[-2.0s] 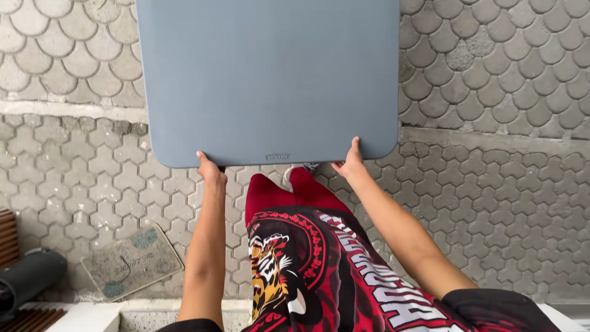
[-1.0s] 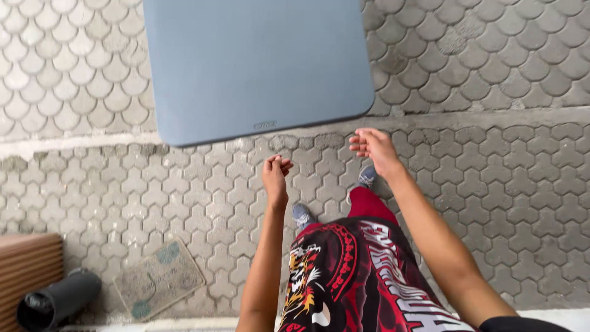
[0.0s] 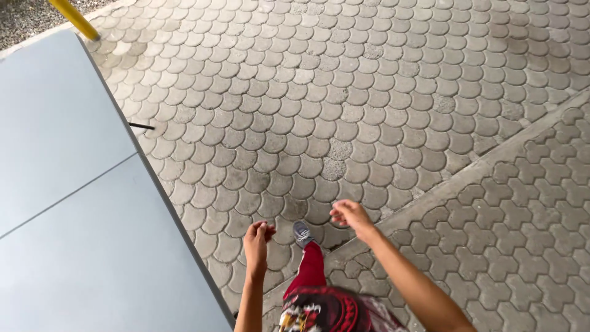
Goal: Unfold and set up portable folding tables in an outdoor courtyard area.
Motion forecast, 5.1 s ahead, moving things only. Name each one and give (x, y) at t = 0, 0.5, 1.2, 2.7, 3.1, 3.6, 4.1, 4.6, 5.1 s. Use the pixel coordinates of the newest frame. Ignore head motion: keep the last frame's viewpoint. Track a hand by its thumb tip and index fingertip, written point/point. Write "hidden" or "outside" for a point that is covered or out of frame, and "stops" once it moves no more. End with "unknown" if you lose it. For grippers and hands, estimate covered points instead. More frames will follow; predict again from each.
gray unfolded folding table: (74, 198) (74, 198) (74, 198) (74, 198) (36, 130) (31, 121) (61, 91) (20, 73) (20, 73)
left hand: (264, 222)/(269, 221) (227, 101)/(233, 105) (141, 43)/(145, 47) (65, 48)/(68, 61) (87, 56)/(107, 59) (81, 39)/(95, 50) (119, 12)/(129, 25) (107, 5)/(117, 6) outside
right hand: (338, 202)/(336, 203) (317, 80)/(315, 83) outside/(178, 3) outside/(3, 57) outside outside (17, 50)/(32, 57) (9, 5)/(22, 16) (31, 12)/(41, 17)

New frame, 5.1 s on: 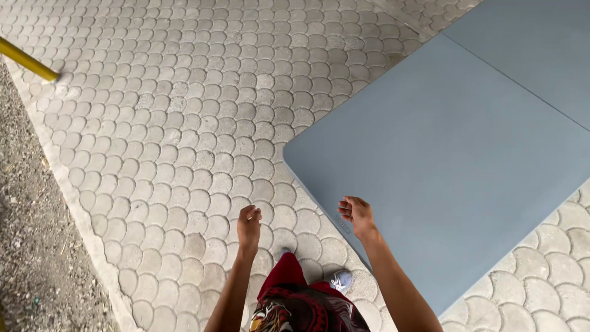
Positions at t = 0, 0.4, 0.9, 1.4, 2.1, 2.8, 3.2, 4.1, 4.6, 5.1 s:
gray unfolded folding table: (461, 134) (461, 134) (461, 134) (461, 134) (461, 134) (461, 134) (461, 134) (461, 134) (461, 134) outside
left hand: (258, 210)/(255, 206) (286, 251)/(286, 244) (375, 318)/(376, 313) outside outside outside outside outside outside outside
right hand: (348, 197)/(344, 197) (375, 263)/(371, 261) outside outside outside outside outside outside outside outside

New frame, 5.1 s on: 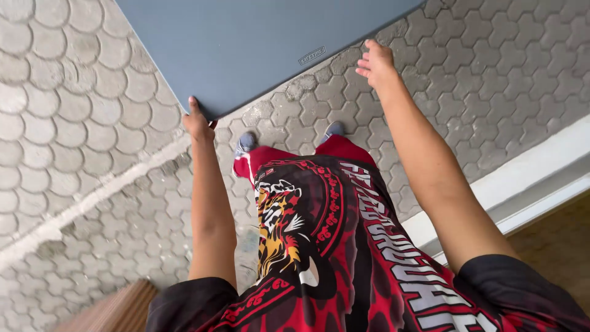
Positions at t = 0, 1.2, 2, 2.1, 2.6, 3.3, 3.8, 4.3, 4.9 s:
gray unfolded folding table: (249, 37) (308, 49) (308, 50) (312, 52) (298, 50) (307, 34) (308, 27) outside outside
left hand: (191, 95)/(200, 102) (227, 120)/(235, 108) (223, 111)/(214, 117) (218, 106)/(209, 113) (224, 94)/(226, 99) (218, 111)/(222, 113) (222, 113)/(221, 119) (253, 121)/(229, 114) outside
right hand: (371, 38)/(370, 43) (404, 4)/(376, 21) (400, 4)/(380, 22) (394, 12)/(377, 27) (379, 18)/(373, 22) (369, 33)/(362, 40) (366, 33)/(369, 43) (364, 67)/(362, 68) (549, 21)/(538, 19)

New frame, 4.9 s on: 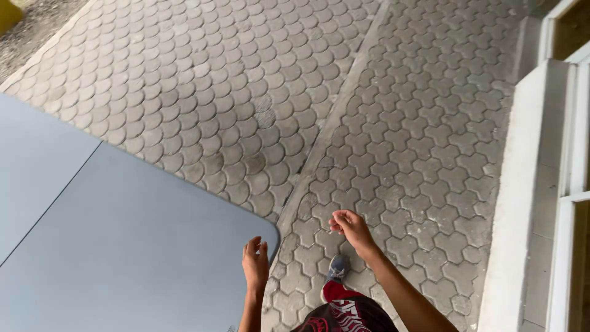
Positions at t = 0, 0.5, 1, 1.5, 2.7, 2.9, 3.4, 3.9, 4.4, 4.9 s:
left hand: (265, 247)/(261, 241) (289, 177)/(286, 175) (302, 28)/(302, 30) outside outside outside outside outside outside outside
right hand: (338, 219)/(333, 219) (349, 132)/(344, 134) (362, 30)/(357, 34) outside outside outside outside outside outside outside

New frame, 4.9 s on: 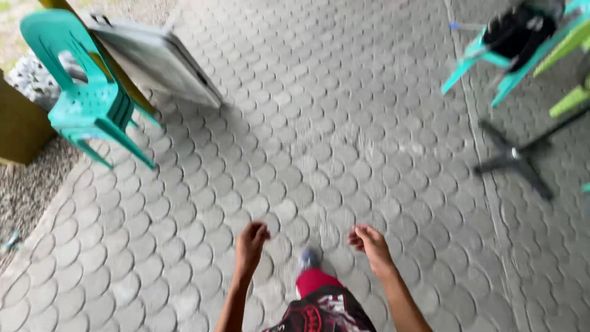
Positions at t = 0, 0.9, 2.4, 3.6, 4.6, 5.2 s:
left hand: (263, 232)/(266, 232) (253, 18)/(254, 21) outside outside outside outside
right hand: (360, 233)/(354, 234) (303, 36)/(302, 40) outside outside outside outside

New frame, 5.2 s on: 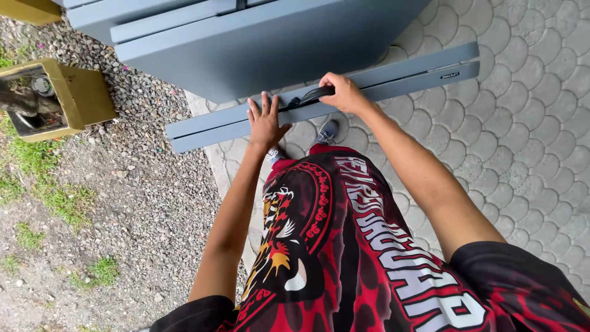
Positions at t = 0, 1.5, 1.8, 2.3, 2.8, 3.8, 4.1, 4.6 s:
gray folded table with black handle: (323, 100) (321, 124) (325, 132) (375, 175) (438, 243) outside outside outside
left hand: (290, 127)/(276, 95) (314, 123)/(310, 123) (351, 141)/(346, 138) (468, 267)/(470, 265) outside outside outside outside
right hand: (320, 101)/(321, 86) (316, 95)/(321, 111) (359, 112)/(359, 128) (487, 252)/(481, 261) outside outside outside outside

